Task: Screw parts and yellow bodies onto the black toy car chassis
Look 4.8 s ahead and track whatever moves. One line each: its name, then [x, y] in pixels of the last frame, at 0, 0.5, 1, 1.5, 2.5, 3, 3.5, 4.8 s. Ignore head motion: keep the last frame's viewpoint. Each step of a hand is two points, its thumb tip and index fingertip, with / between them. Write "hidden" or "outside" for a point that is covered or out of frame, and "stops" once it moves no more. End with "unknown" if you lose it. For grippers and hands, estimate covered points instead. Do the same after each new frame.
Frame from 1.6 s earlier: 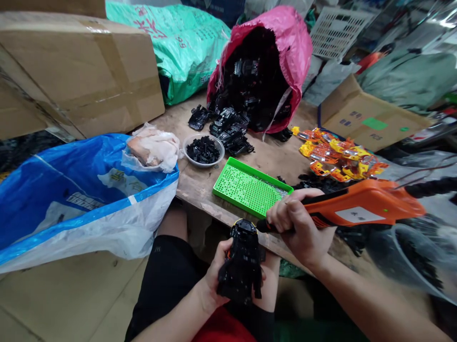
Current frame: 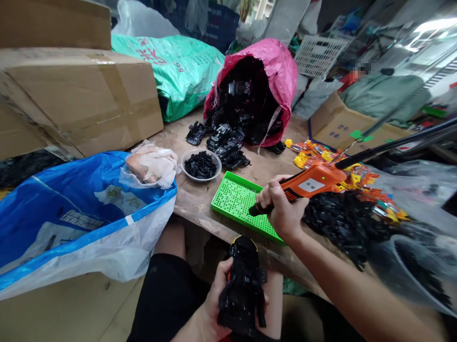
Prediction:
orange electric screwdriver: [300, 186] [295, 187] [299, 186] [345, 240] [324, 251] [315, 249] [317, 187] [284, 166]
left hand: [231, 255]/[259, 267] [230, 255]/[256, 261] [230, 255]/[260, 266] [231, 257]/[265, 279] [231, 258]/[269, 280] [231, 256]/[267, 278] [231, 257]/[264, 278] [230, 258]/[267, 276]
right hand: [269, 180]/[274, 184] [265, 181]/[270, 183] [268, 181]/[273, 184] [293, 225]/[300, 234] [273, 240]/[277, 248] [267, 237]/[274, 243] [279, 178]/[287, 186] [264, 160]/[267, 165]

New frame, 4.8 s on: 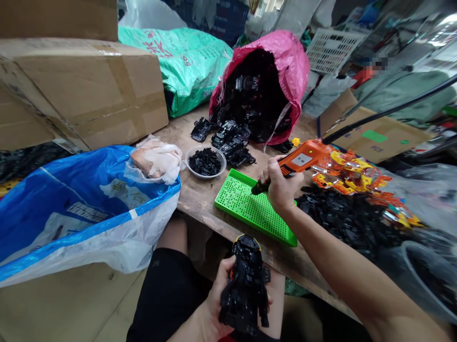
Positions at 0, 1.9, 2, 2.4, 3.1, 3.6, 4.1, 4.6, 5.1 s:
orange electric screwdriver: [293, 164] hidden hidden [306, 170] [290, 165] [289, 165] [301, 165] [358, 250] [337, 262]
left hand: [232, 256]/[270, 276] [234, 255]/[269, 275] [235, 254]/[269, 273] [233, 254]/[264, 270] [233, 255]/[265, 268] [233, 254]/[263, 267] [234, 254]/[263, 269] [235, 255]/[269, 276] [234, 255]/[267, 277]

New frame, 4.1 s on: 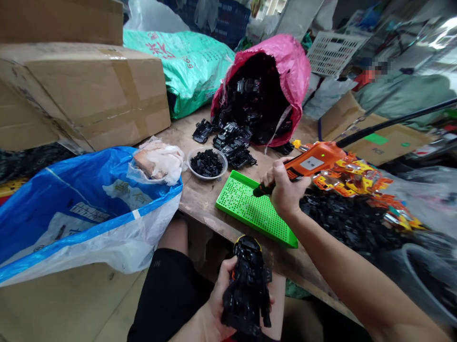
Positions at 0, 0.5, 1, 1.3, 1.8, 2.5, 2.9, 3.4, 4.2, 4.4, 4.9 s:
orange electric screwdriver: [301, 167] [356, 250] [336, 262] [333, 263] [325, 273] [300, 232] [385, 197] [369, 174] [301, 105] stops
black toy car with orange-yellow body: [247, 286] [247, 283] [247, 284] [247, 284] [248, 284] [249, 285] [246, 281] [244, 291] [246, 321] [245, 326] outside
left hand: [234, 255]/[264, 269] [235, 255]/[270, 276] [235, 256]/[268, 278] [235, 256]/[268, 277] [235, 256]/[272, 277] [237, 254]/[263, 270] [235, 255]/[261, 266] [235, 262]/[262, 269] [234, 280]/[269, 308] [232, 285]/[270, 322] [233, 296]/[275, 341]
right hand: [274, 160]/[279, 164] [299, 228]/[305, 240] [283, 245]/[286, 252] [282, 246]/[285, 253] [271, 253]/[276, 260] [268, 227]/[273, 230] [340, 207]/[339, 200] [330, 198]/[346, 186] [251, 271]/[241, 259] [248, 273]/[239, 264] [253, 282]/[239, 270]

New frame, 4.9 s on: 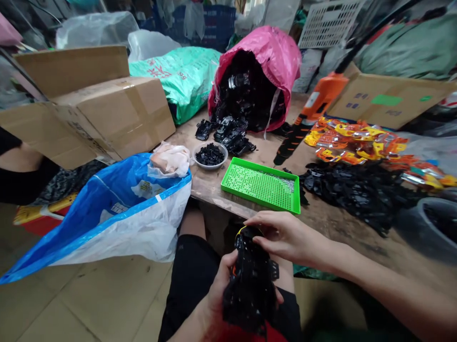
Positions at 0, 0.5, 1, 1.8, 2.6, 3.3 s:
black toy car with orange-yellow body: [251, 278] [245, 287] [250, 303] [252, 297] [235, 272] [235, 247]
left hand: [238, 247]/[276, 278] [234, 250]/[274, 282] [231, 261]/[274, 286] [232, 263]/[273, 285] [218, 249]/[246, 256] [211, 245]/[237, 241]
right hand: [254, 237]/[243, 230] [247, 241]/[238, 232] [246, 250]/[238, 247] [246, 252]/[238, 256] [254, 325]/[242, 272] [258, 261]/[252, 241]

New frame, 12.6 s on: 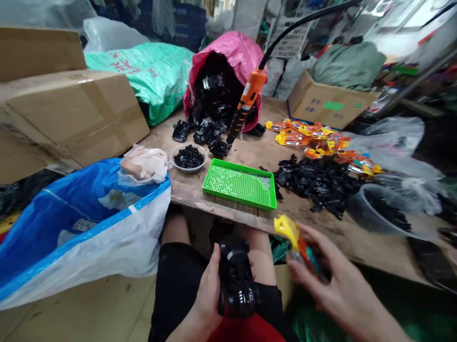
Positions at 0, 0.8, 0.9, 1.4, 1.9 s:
black toy car chassis: [236, 277] [243, 268] [245, 264] stops
yellow toy car body: [298, 244] [258, 263] [261, 259] [257, 254] [256, 252]
left hand: [219, 243]/[246, 258] [242, 266]/[238, 249] [250, 273]/[236, 247] [262, 279]/[235, 253] [247, 278]/[236, 252]
right hand: [294, 256]/[297, 225] [258, 273]/[254, 245] [260, 270]/[254, 247] [248, 254]/[248, 252] [249, 246]/[245, 245]

